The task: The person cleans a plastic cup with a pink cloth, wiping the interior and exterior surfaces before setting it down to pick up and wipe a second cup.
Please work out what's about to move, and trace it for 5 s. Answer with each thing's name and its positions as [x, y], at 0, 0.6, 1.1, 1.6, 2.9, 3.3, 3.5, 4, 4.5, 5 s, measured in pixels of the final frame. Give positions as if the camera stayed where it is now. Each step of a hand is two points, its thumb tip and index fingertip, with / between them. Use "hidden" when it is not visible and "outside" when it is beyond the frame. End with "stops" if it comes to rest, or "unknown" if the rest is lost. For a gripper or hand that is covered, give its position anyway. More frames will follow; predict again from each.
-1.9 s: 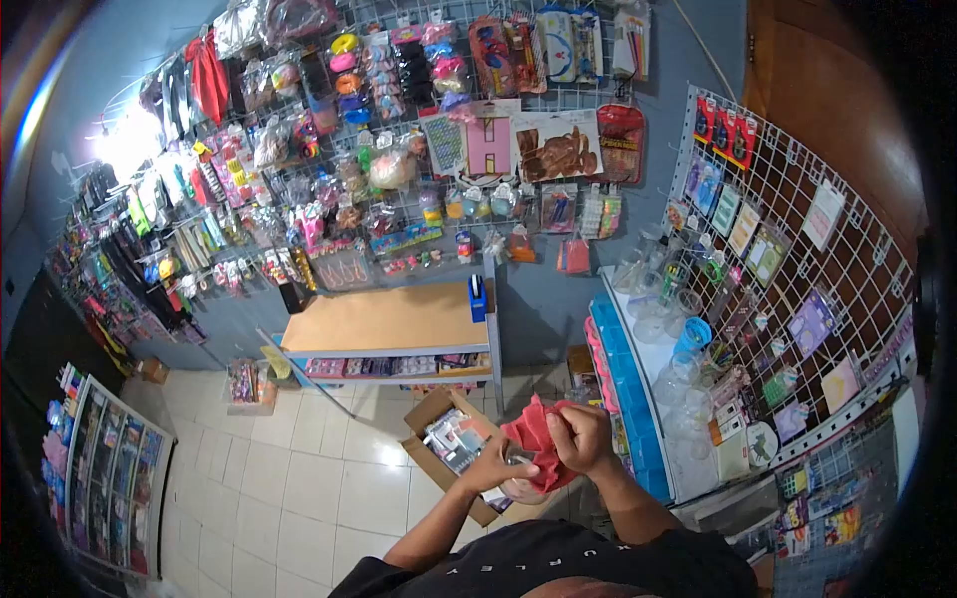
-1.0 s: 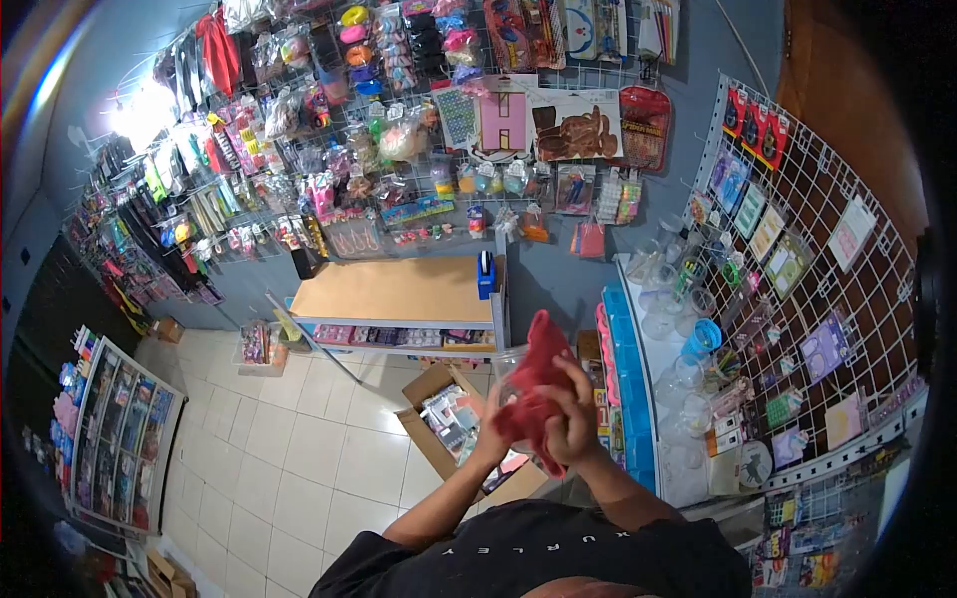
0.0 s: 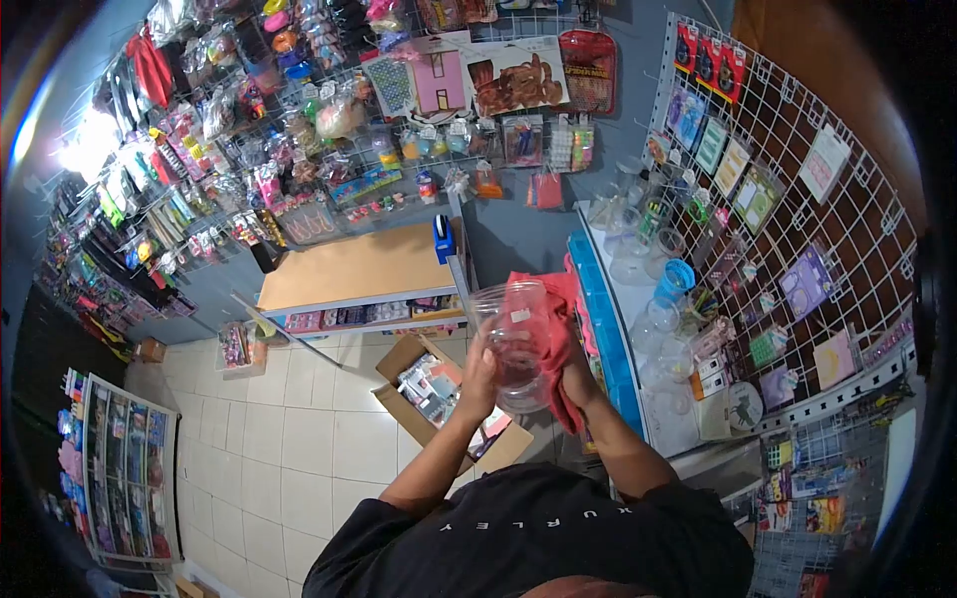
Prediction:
clear plastic jar: [513, 347] [513, 321] [503, 328] [511, 346] [488, 338] [523, 341] [523, 346] [523, 339] [531, 386] [517, 391]
pink cloth: [558, 338] [536, 348] [517, 358] [515, 371] [543, 378] [561, 372] [571, 364] [570, 372] [566, 382] [542, 382]
left hand: [487, 352]/[500, 315] [499, 340]/[498, 311] [514, 364]/[503, 331] [510, 366]/[507, 332] [456, 345]/[498, 332] [503, 353]/[524, 346] [523, 363]/[512, 344] [536, 387]/[499, 344] [539, 414]/[528, 341] [539, 413]/[517, 362]
right hand: [557, 342]/[542, 309] [536, 373]/[546, 322] [519, 392]/[528, 346] [516, 399]/[518, 358] [552, 386]/[553, 358] [530, 407]/[574, 353] [549, 391]/[581, 347] [547, 398]/[583, 343] [550, 411]/[565, 354] [544, 418]/[540, 370]

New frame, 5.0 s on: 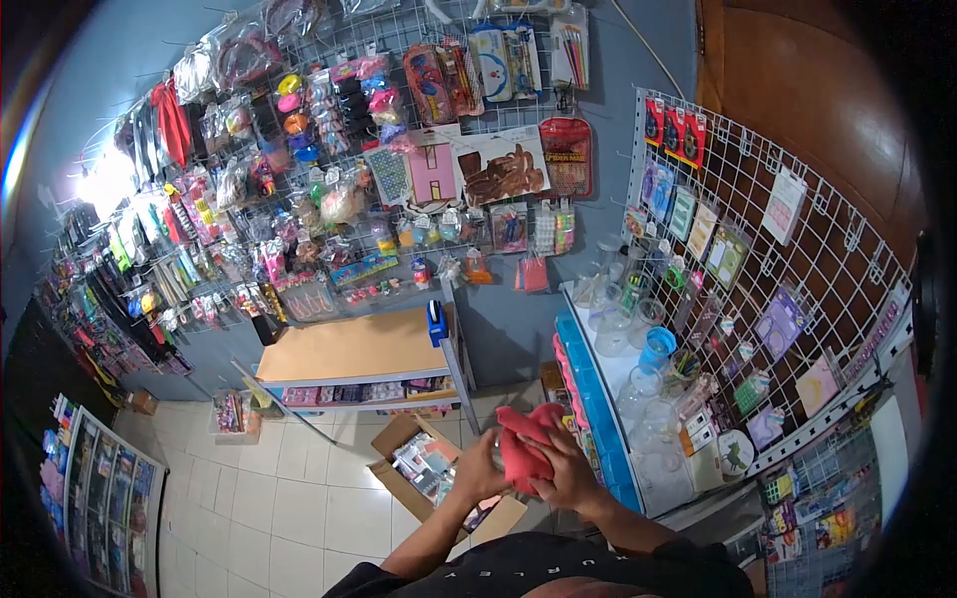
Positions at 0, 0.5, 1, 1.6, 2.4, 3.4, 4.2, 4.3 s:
clear plastic jar: [505, 457] [495, 460] [496, 458] [507, 462] [520, 476] [505, 467] [523, 482] [514, 480]
left hand: [526, 475]/[504, 431] [526, 475]/[502, 426] [522, 472]/[496, 426] [528, 491]/[522, 441] [531, 495]/[520, 447] [526, 484]/[515, 434] [526, 501]/[523, 448] [521, 496]/[519, 443]
right hand: [530, 477]/[524, 435] [516, 474]/[504, 432] [521, 468]/[509, 432] [512, 461]/[509, 426] [530, 456]/[530, 433] [520, 477]/[524, 429] [544, 443]/[540, 430] [534, 458]/[536, 432]

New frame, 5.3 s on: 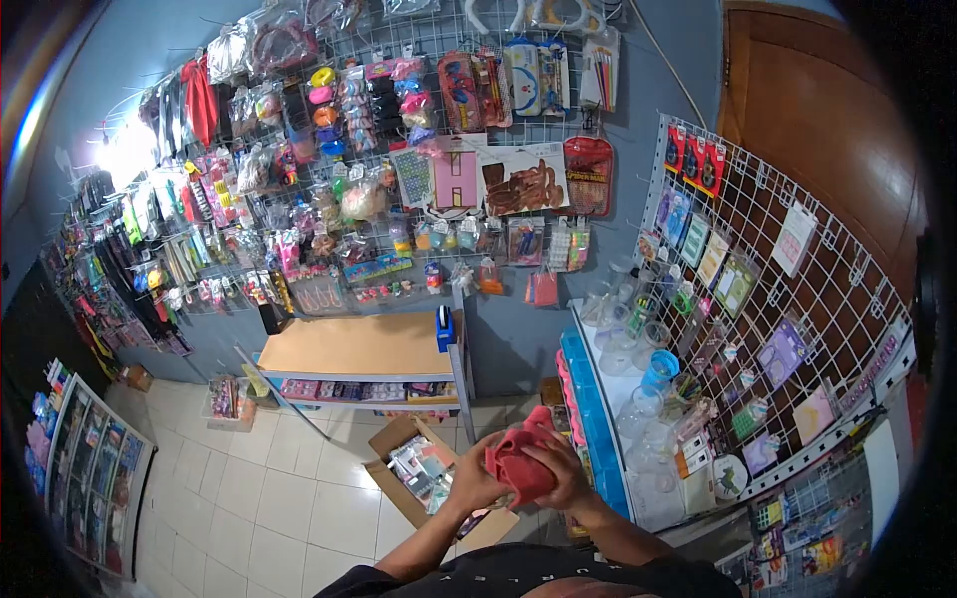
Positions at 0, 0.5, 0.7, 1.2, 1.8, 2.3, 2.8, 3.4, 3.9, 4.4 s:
clear plastic jar: [499, 459] [504, 451] [507, 457] [491, 436] [499, 445] [517, 473] [480, 434] [514, 492] [516, 481] [512, 498]
pink cloth: [522, 459] [524, 465] [527, 457] [527, 465] [514, 451] [544, 444] [563, 453] [561, 469] [553, 449] [564, 466]
left hand: [525, 482]/[509, 437] [529, 474]/[510, 430] [528, 487]/[514, 433] [488, 432]/[486, 415] [492, 441]/[498, 421] [505, 463]/[513, 444] [485, 457]/[457, 418] [491, 467]/[522, 463] [521, 503]/[510, 449] [468, 483]/[515, 475]
right hand: [521, 484]/[525, 445] [516, 497]/[526, 456] [518, 486]/[527, 441] [515, 505]/[524, 456] [509, 481]/[519, 435] [540, 446]/[539, 430] [590, 442]/[564, 431] [556, 481]/[576, 451] [550, 451]/[558, 439] [544, 492]/[545, 468]

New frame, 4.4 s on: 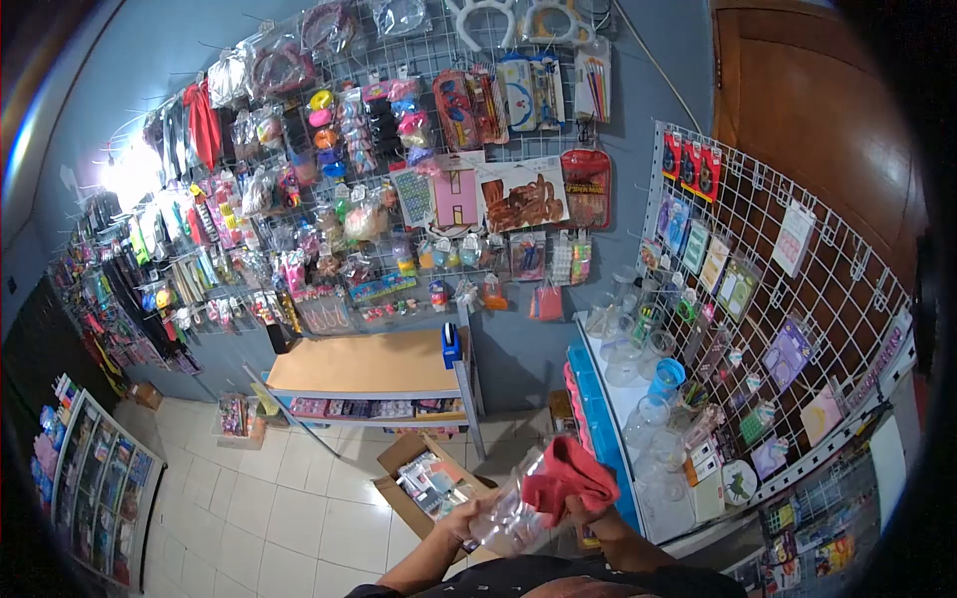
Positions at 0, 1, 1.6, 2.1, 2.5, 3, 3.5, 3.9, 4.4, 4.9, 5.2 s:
clear plastic jar: [516, 511] [506, 482] [507, 508] [513, 512] [503, 462] [500, 425] [496, 432] [519, 465] [514, 462] [499, 448] [516, 483]
pink cloth: [567, 478] [550, 456] [521, 491] [566, 470] [596, 412] [503, 459] [502, 470] [534, 448] [507, 474] [508, 485] [516, 462]
left hand: [472, 497]/[519, 488] [518, 514]/[501, 454] [526, 527]/[522, 472] [513, 523]/[516, 479] [489, 456]/[497, 444] [475, 424]/[492, 418] [468, 429]/[503, 426] [499, 455]/[514, 447] [499, 465]/[521, 452] [469, 436]/[498, 433] [486, 456]/[524, 455]
right hand: [546, 505]/[547, 481] [549, 480]/[550, 449] [521, 502]/[539, 482] [570, 479]/[568, 458] [595, 430]/[595, 398] [513, 477]/[507, 438] [511, 491]/[508, 449] [538, 455]/[541, 428] [507, 498]/[506, 460] [516, 500]/[515, 464] [521, 475]/[525, 437]

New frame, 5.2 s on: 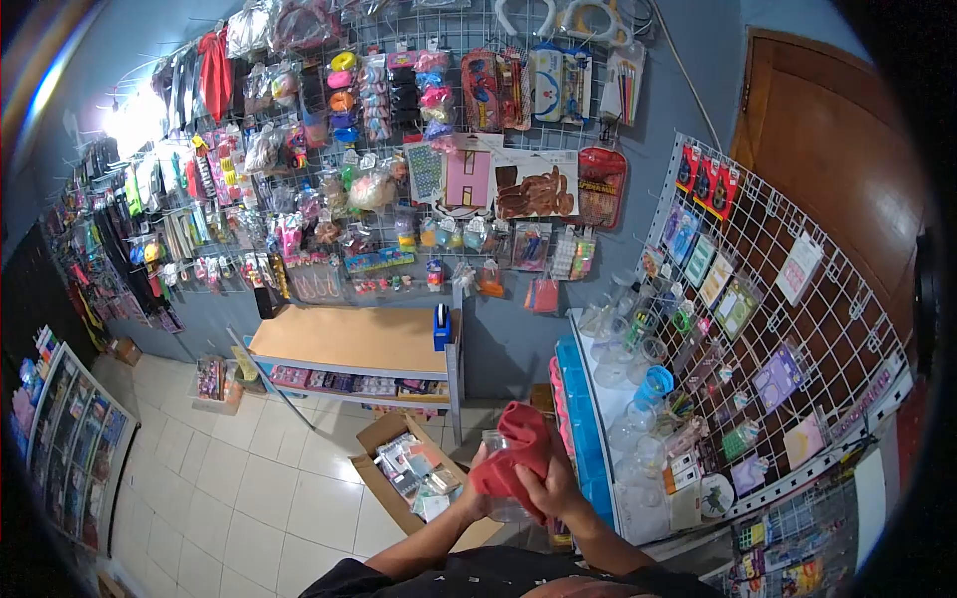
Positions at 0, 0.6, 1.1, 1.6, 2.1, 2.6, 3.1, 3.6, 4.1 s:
clear plastic jar: [507, 475] [497, 445] [507, 476] [497, 457] [490, 438] [476, 433] [503, 432] [508, 468] [497, 431]
pink cloth: [514, 456] [503, 456] [517, 457] [514, 467] [500, 483] [482, 482] [516, 456] [541, 442] [498, 459]
left hand: [479, 446]/[516, 447] [465, 433]/[492, 431] [483, 447]/[511, 447] [462, 435]/[497, 434] [460, 430]/[482, 424] [445, 426]/[472, 418] [472, 422]/[484, 411] [489, 442]/[508, 427] [464, 423]/[489, 418]
right hand: [518, 470]/[525, 430] [506, 485]/[509, 449] [511, 474]/[530, 421] [520, 475]/[525, 442] [497, 496]/[507, 449] [484, 493]/[495, 449] [526, 451]/[536, 423] [551, 441]/[563, 419] [518, 475]/[515, 450]

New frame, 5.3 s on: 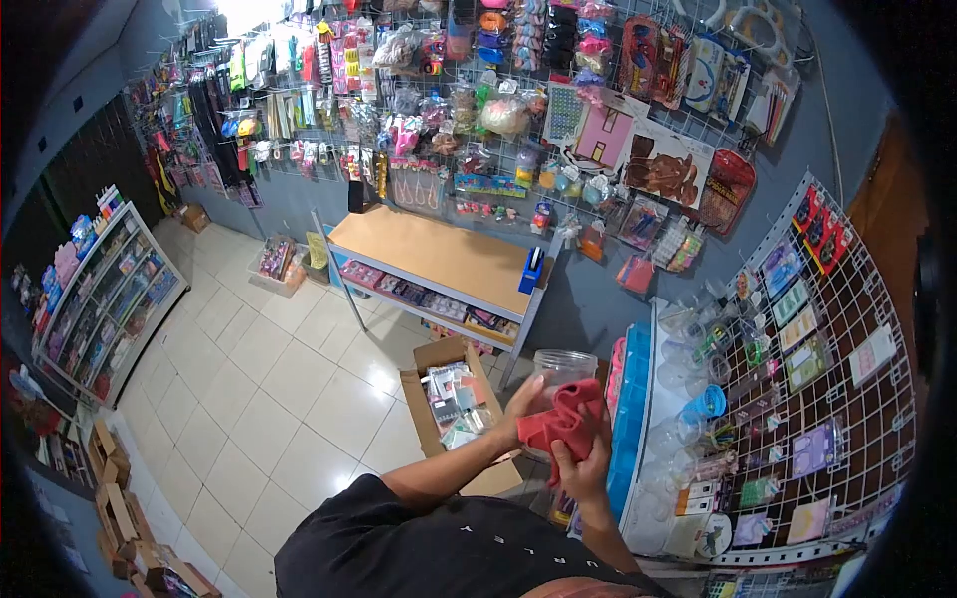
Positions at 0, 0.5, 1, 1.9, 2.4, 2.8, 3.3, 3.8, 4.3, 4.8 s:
clear plastic jar: [559, 389] [561, 385] [570, 391] [546, 375] [561, 401] [567, 391] [572, 415] [579, 403] [589, 393] [594, 393]
pink cloth: [565, 423] [558, 430] [574, 424] [571, 447] [581, 429] [575, 428] [597, 450] [605, 418] [608, 423] [604, 426]
left hand: [536, 377]/[564, 374] [536, 374]/[558, 369] [544, 384]/[564, 374] [503, 347]/[543, 350] [579, 401]/[613, 408] [563, 390]/[603, 403] [563, 404]/[583, 417] [586, 425]/[589, 393] [592, 418]/[589, 378] [592, 416]/[589, 378]
right hand: [555, 442]/[583, 407] [548, 457]/[556, 430] [576, 432]/[591, 409] [572, 457]/[582, 438] [569, 439]/[599, 414] [552, 444]/[585, 427] [607, 439]/[619, 436] [617, 416]/[636, 384] [603, 426]/[635, 400] [615, 422]/[620, 409]

